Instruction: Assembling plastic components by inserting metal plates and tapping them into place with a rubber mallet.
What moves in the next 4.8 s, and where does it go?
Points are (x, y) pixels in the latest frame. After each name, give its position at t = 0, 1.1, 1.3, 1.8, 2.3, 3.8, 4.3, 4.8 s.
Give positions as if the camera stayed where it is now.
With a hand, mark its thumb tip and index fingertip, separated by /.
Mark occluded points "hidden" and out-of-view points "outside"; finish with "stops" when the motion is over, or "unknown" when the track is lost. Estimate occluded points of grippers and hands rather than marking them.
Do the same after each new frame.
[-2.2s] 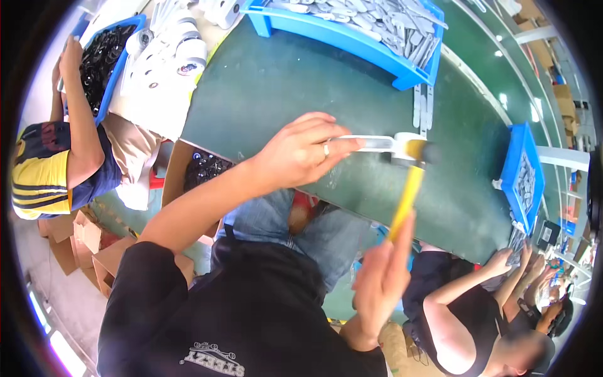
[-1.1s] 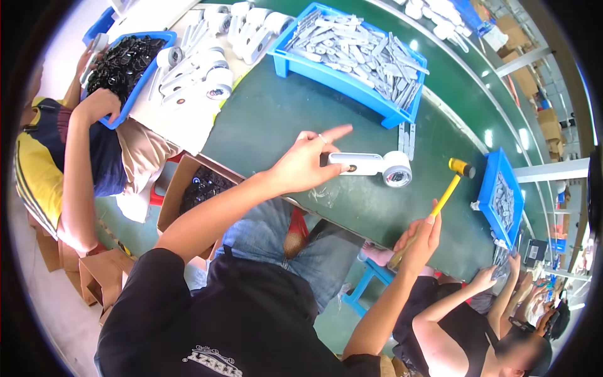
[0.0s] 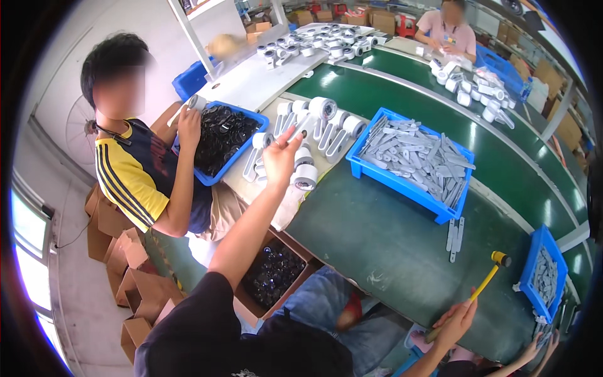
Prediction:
yellow rubber mallet: (479, 289) (472, 294) (473, 295) (473, 297) (472, 297) (469, 297) (402, 365) outside
small bunch of grey plates: (455, 238) (455, 238) (455, 238) (455, 238) (452, 232) (477, 240) (518, 321) (518, 312)
left hand: (300, 137)/(292, 130) (356, 153)/(360, 138) (417, 186)/(429, 174) (447, 242)/(465, 237) (439, 259)/(445, 258) (464, 251)/(476, 241) (521, 323)/(529, 321) (499, 296)/(506, 321)
right hand: (469, 301)/(474, 288) (461, 299)/(470, 288) (459, 298)/(470, 288) (458, 300)/(469, 289) (458, 301)/(469, 289) (451, 303)/(454, 295) (396, 360)/(405, 355) (394, 376)/(400, 372)

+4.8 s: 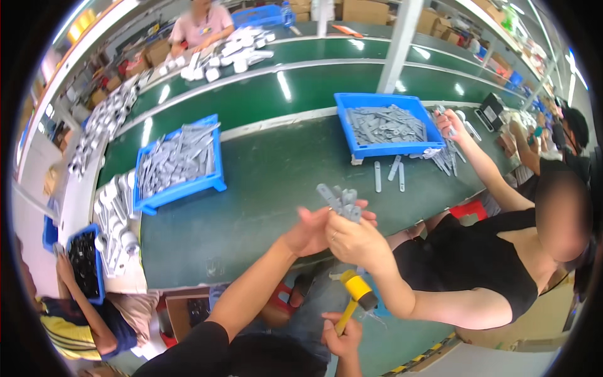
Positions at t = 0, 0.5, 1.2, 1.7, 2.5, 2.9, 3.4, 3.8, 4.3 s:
yellow rubber mallet: (348, 314) (364, 309) (395, 296) (376, 273) (293, 210) stops
large bunch of grey plates: hidden (334, 232) (336, 244) (296, 242) (187, 214) (185, 216) (165, 208) (160, 157) (159, 152)
left hand: (305, 194)/(364, 198) (338, 245)/(363, 241) (346, 250)/(363, 246) (297, 219)/(298, 219) (188, 221)/(180, 209) (188, 222)/(178, 210) (178, 211)/(168, 204) (178, 158)/(160, 153) (176, 158)/(161, 154)
right hand: (324, 322)/(323, 315) (333, 320)/(333, 313) (356, 301)/(357, 294) (338, 287)/(339, 278) (283, 232)/(280, 223) stops

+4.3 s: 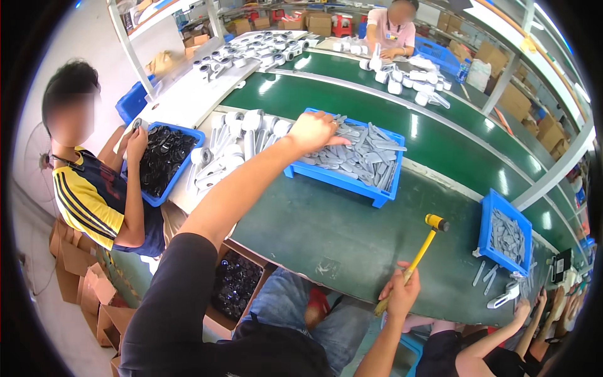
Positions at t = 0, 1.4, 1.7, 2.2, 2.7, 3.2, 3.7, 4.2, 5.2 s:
yellow rubber mallet: (416, 260) (418, 260) (419, 261) (418, 260) (420, 261) (424, 263) (399, 263) (419, 260) (416, 260)
large bunch of grey plates: (330, 127) (318, 201) (306, 201) stops
flat grey plate: hidden (267, 169) (267, 169) (271, 167) (286, 156) (327, 210) (359, 238) (384, 261) (380, 262)
left hand: (345, 145)/(328, 130) (329, 212)/(317, 200) (315, 214)/(310, 193) (267, 172)/(262, 172) (280, 159)/(279, 157) (319, 216)/(325, 212) (347, 267)/(355, 254) (310, 208)/(318, 200) (333, 213)/(328, 191)
right hand: (397, 271)/(398, 264) (398, 271)/(400, 263) (399, 272)/(401, 264) (399, 271)/(400, 264) (400, 272)/(402, 264) (403, 272)/(403, 265) (375, 275)/(375, 276) (400, 267)/(398, 269) (396, 268)/(394, 270)

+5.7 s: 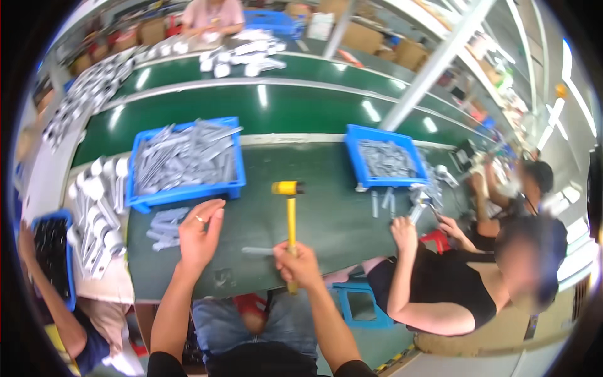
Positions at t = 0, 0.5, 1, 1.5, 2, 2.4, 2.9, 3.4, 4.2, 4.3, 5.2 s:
yellow rubber mallet: (291, 232) (293, 235) (295, 252) (349, 284) (358, 275) (353, 243) (304, 237) (298, 237) (307, 236) (307, 236) (291, 243)
white handheld fan body: hidden hidden hidden (336, 221) (268, 252) (262, 251) (260, 250) (259, 249) (260, 249) (259, 250) (249, 254)
flat grey plate: (260, 251) (261, 255) (262, 280) (309, 298) (317, 290) (314, 250) (273, 250) (274, 252) (272, 251) (272, 251) (261, 256)
left hand: (219, 212)/(219, 206) (233, 201)/(231, 216) (267, 223)/(268, 204) (326, 225)/(340, 214) (261, 246)/(254, 233) (267, 266)/(268, 239) (263, 258)/(263, 219) (263, 259)/(261, 235) (263, 259)/(257, 225) (264, 259)/(257, 226) (251, 264)/(250, 254)
right hand: (275, 250)/(276, 250) (277, 252)/(276, 253) (281, 274)/(278, 273) (325, 298)/(323, 296) (333, 291)/(329, 290) (330, 254)/(327, 256) (289, 252)/(287, 248) (288, 255)/(287, 253) (291, 252)/(289, 250) (289, 252)/(288, 251) (275, 254)/(273, 254)

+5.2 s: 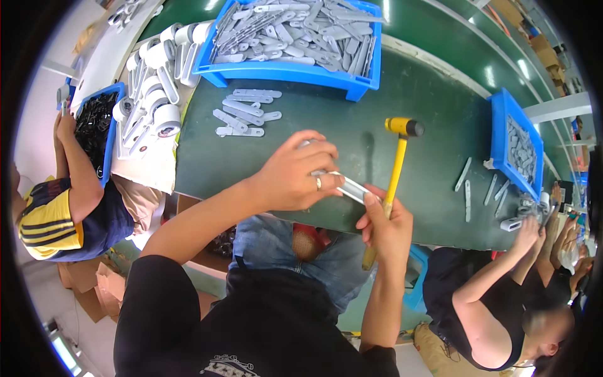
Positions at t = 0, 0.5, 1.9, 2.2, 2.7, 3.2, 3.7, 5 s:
yellow rubber mallet: (392, 187) (387, 184) (415, 254) (395, 242) (397, 250) (384, 242) (389, 234) (486, 176)
white handheld fan body: (337, 179) (333, 175) (373, 178) (369, 184) (368, 182) (366, 182) (364, 176) (128, 112)
flat grey plate: (351, 188) (345, 184) hidden (356, 178) (354, 178) (353, 178) (348, 174) hidden
left hand: (335, 193)/(339, 182) (330, 188)/(354, 192) (351, 189)/(360, 193) (334, 192)/(349, 179) (338, 189)/(335, 127) (340, 192)/(335, 128) (339, 187)/(333, 125) (129, 102)/(124, 101)
right hand: (369, 192)/(364, 190) (365, 191)/(359, 187) (402, 278)/(409, 250) (388, 267)/(399, 238) (377, 280)/(393, 244) (366, 269)/(381, 236) (369, 259)/(392, 227) (474, 189)/(473, 192)

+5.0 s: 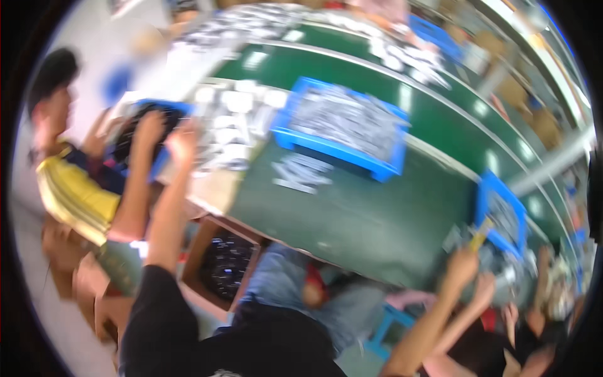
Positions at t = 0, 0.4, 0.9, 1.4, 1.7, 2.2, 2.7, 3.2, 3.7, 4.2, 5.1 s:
yellow rubber mallet: (476, 243) (462, 238) (385, 223) (410, 234) (408, 243) (414, 247) (448, 317) (448, 324) (446, 293) (404, 265) (392, 248)
white handheld fan body: (191, 132) (202, 115) (211, 108) stops
white handheld fan body: hidden hidden hidden hidden hidden hidden (453, 251) (407, 243) (365, 235) (366, 226) (363, 223)
flat grey plate: hidden (455, 232) (364, 227) (392, 220) (389, 236) (388, 241) (425, 303) (425, 323) (413, 280) (399, 242) (384, 235)
flat grey plate: hidden hidden (361, 231) (354, 238) (335, 203) (325, 193) stops
left hand: (194, 124)/(190, 121) (198, 127)/(194, 121) (252, 166)/(252, 151) (346, 237)/(356, 223) (330, 206)/(334, 201) (384, 242)/(386, 237) (431, 246)/(456, 239) (402, 233)/(401, 212) (371, 236)/(373, 213) (372, 245)/(374, 242) (368, 251)/(372, 243)
right hand: (466, 254)/(465, 258) (450, 243)/(459, 245) (372, 240)/(381, 236) (393, 235)/(395, 239) (395, 248)/(395, 248) (398, 252)/(398, 248) (427, 316)/(431, 312) (425, 333)/(428, 324) (416, 299)/(420, 288) (388, 263)/(395, 259) (383, 261)/(388, 254)

